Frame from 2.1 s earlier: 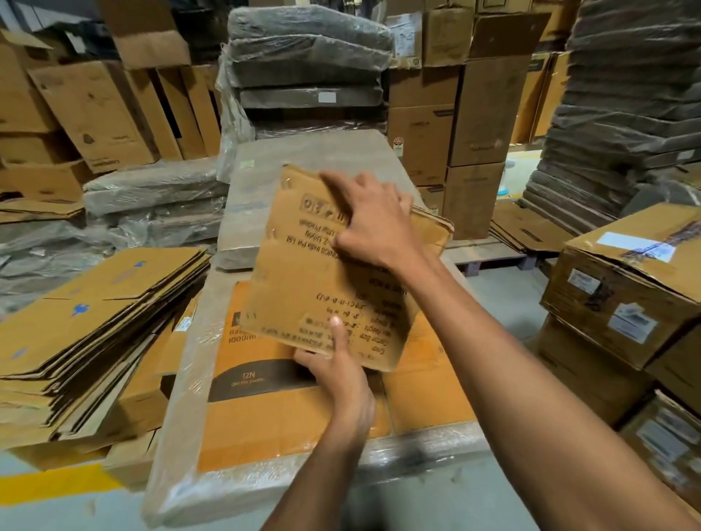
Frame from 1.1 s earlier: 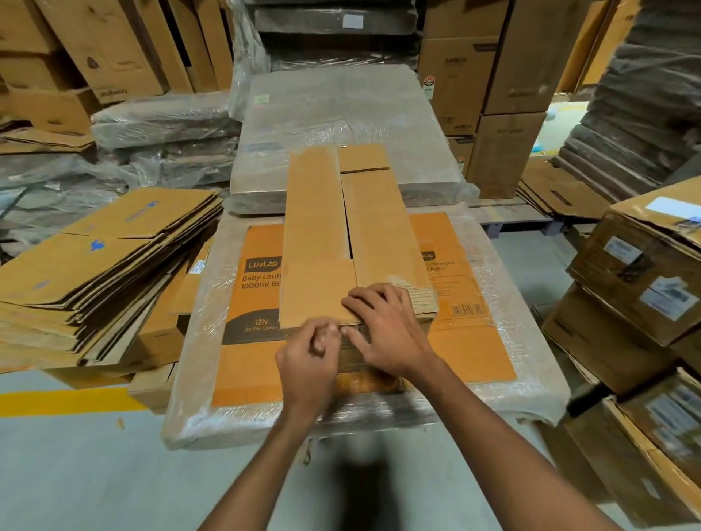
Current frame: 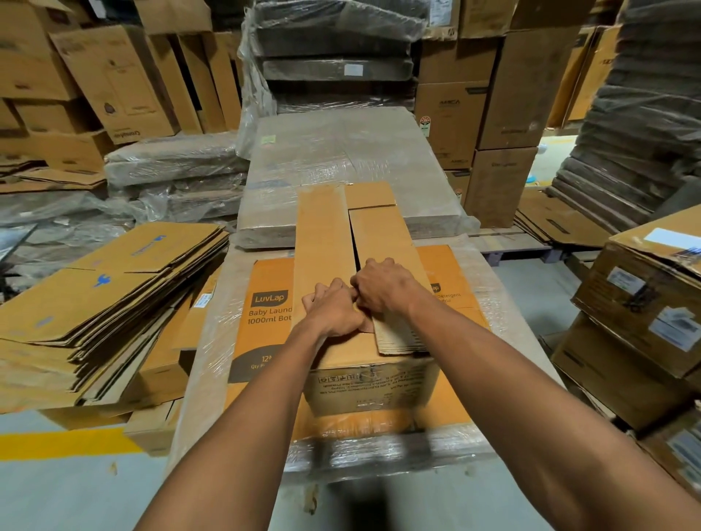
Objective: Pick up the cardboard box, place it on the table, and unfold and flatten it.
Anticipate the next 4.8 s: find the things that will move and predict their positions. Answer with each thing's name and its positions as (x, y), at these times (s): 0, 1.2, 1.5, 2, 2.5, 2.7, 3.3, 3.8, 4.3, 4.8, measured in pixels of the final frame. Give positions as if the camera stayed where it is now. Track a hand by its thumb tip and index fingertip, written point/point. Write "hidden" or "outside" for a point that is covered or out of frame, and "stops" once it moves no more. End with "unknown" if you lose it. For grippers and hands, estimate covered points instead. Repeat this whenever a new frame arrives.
brown boAt cardboard box: (359, 296) (372, 301) (367, 309) (370, 309) (372, 299) (359, 302) (357, 305) (391, 307) (396, 308) (412, 317)
left hand: (371, 325)/(361, 303) (393, 391)/(399, 368) (420, 456)/(388, 354) (396, 412)/(375, 357) (385, 373)/(353, 326) (343, 343)/(301, 300) (300, 350)/(288, 325) (375, 375)/(361, 362) (355, 338)/(345, 303) (395, 357)/(364, 342)
right hand: (357, 286)/(364, 283) (373, 286)/(381, 277) (372, 303)/(366, 293) (384, 383)/(372, 325) (386, 376)/(375, 327) (385, 377)/(374, 327) (382, 377)/(373, 328) (333, 336)/(341, 322) (445, 341)/(420, 318) (393, 350)/(393, 336)

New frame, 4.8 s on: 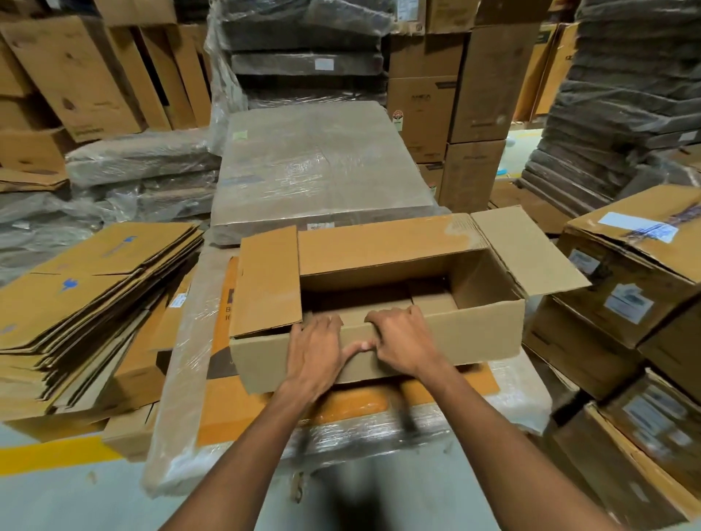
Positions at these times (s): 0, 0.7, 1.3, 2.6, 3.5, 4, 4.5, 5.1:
brown boAt cardboard box: (383, 301) (376, 298) (383, 306) (384, 332) (360, 300) (360, 293) (359, 287) (348, 309)
left hand: (368, 340)/(338, 329) (257, 308)/(224, 279) (247, 317)/(228, 296) (236, 343)/(218, 321) (225, 364)/(228, 353) unknown
right hand: (366, 334)/(366, 321) (367, 338)/(370, 328) (352, 319)/(374, 331) (365, 248)/(350, 226) (506, 310)/(510, 300) unknown

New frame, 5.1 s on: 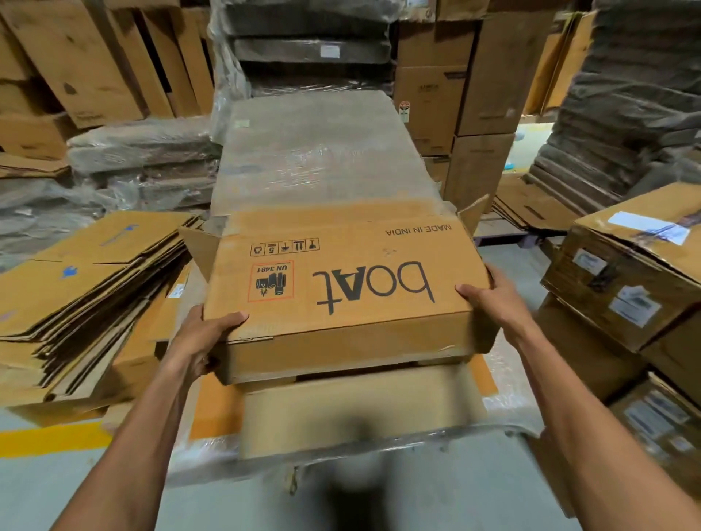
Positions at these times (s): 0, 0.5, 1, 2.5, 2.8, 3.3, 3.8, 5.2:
brown boAt cardboard box: (345, 307) (348, 312) (346, 311) (350, 320) (349, 311) (348, 325) (344, 292) (359, 304)
left hand: (248, 309)/(227, 303) (255, 361)/(230, 356) (229, 292)/(204, 300) (286, 335)/(203, 300) (289, 349)/(203, 316) (288, 350)/(202, 320) (284, 319)/(201, 282) (286, 299)/(212, 268)
right hand: (457, 282)/(479, 263) (463, 336)/(471, 328) (457, 285)/(480, 282) (385, 261)/(411, 214) (378, 234)/(392, 177) (393, 232)/(383, 222) (387, 261)/(377, 238) (405, 309)/(408, 301)

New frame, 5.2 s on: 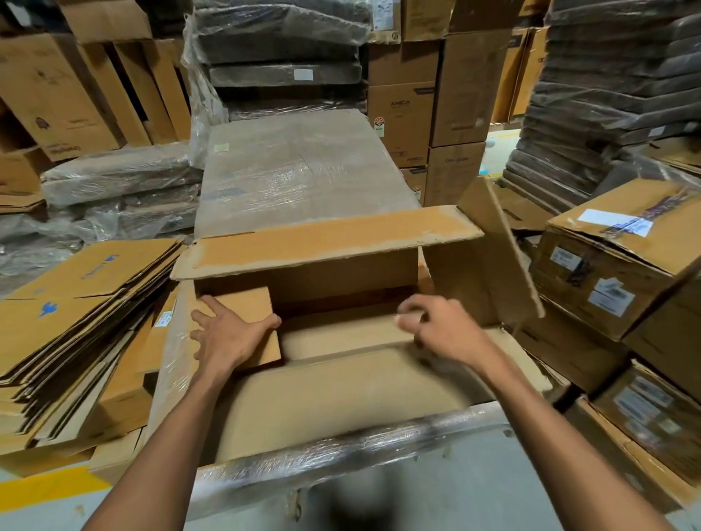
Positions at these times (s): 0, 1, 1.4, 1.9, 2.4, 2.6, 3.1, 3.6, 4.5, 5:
brown boAt cardboard box: (350, 317) (354, 278) (348, 257) (359, 282) (373, 303) (382, 283) (402, 196) (396, 224) (373, 311) (342, 317)
left hand: (279, 319)/(202, 294) (232, 280)/(241, 281) (222, 244)/(222, 245) (322, 276)/(335, 278) (336, 284)/(344, 259) (359, 386)/(338, 332) (341, 250)/(333, 240) (307, 207)/(295, 204) (369, 383)/(363, 375) (258, 382)/(259, 383)
right hand: (396, 319)/(398, 311) (422, 287)/(412, 291) (438, 248)/(457, 239) (367, 174)/(377, 204) (414, 208)/(417, 218) (429, 188)/(434, 192) (430, 264)/(423, 266) (454, 277)/(434, 288) (382, 337)/(386, 340) (449, 333)/(443, 337)

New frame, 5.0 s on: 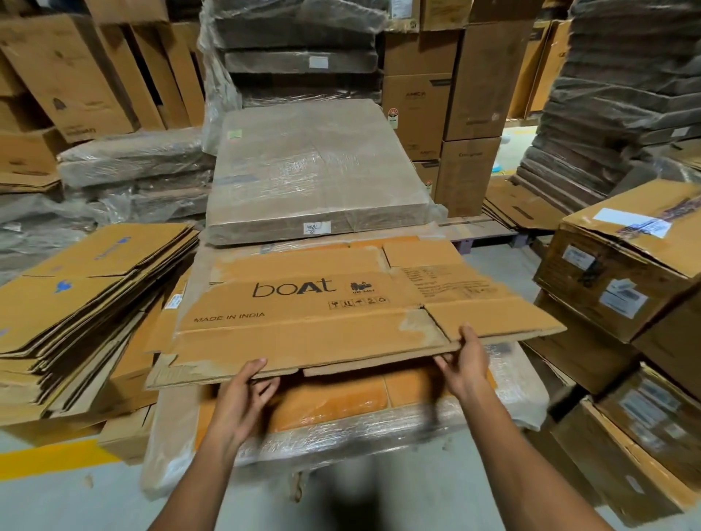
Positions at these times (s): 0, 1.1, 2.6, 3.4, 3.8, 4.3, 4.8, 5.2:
brown boAt cardboard box: (350, 304) (334, 327) (335, 336) stops
plain brown cardboard box with tape marks: (675, 342) (675, 342) outside outside outside (414, 364) (423, 390) (445, 357)
left hand: (266, 363)/(267, 364) (284, 404)/(291, 415) outside outside (662, 182)/(597, 168) (341, 286)/(293, 282) (327, 354)/(279, 349) (406, 377)/(390, 325)
right hand: (457, 325)/(450, 329) (419, 399)/(410, 398) outside outside outside (467, 288)/(469, 279) (474, 354)/(460, 345) (418, 406)/(411, 429)

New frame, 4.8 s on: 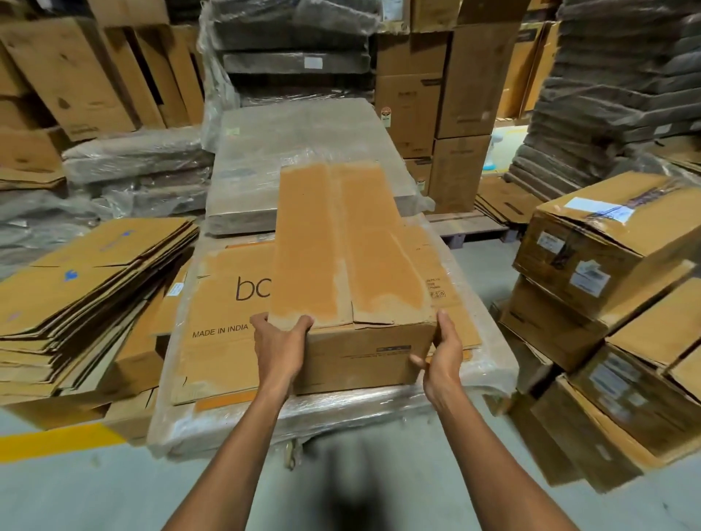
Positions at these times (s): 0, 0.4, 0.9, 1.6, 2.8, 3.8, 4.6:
plain brown cardboard box with tape marks: (348, 276) (349, 268) (340, 257) (336, 224) (311, 259) (310, 260) (302, 262)
left hand: (310, 314)/(270, 312) (377, 332)/(364, 289) (365, 277)/(354, 234) (347, 190)/(322, 156) (313, 360)/(315, 352) (299, 263)/(305, 253) (317, 266)/(286, 242)
right hand: (439, 315)/(429, 311) (394, 367)/(387, 385) (374, 330)/(369, 343) (363, 255)/(402, 272) (293, 305)/(286, 271) (307, 267)/(311, 254) (328, 214)/(329, 217)

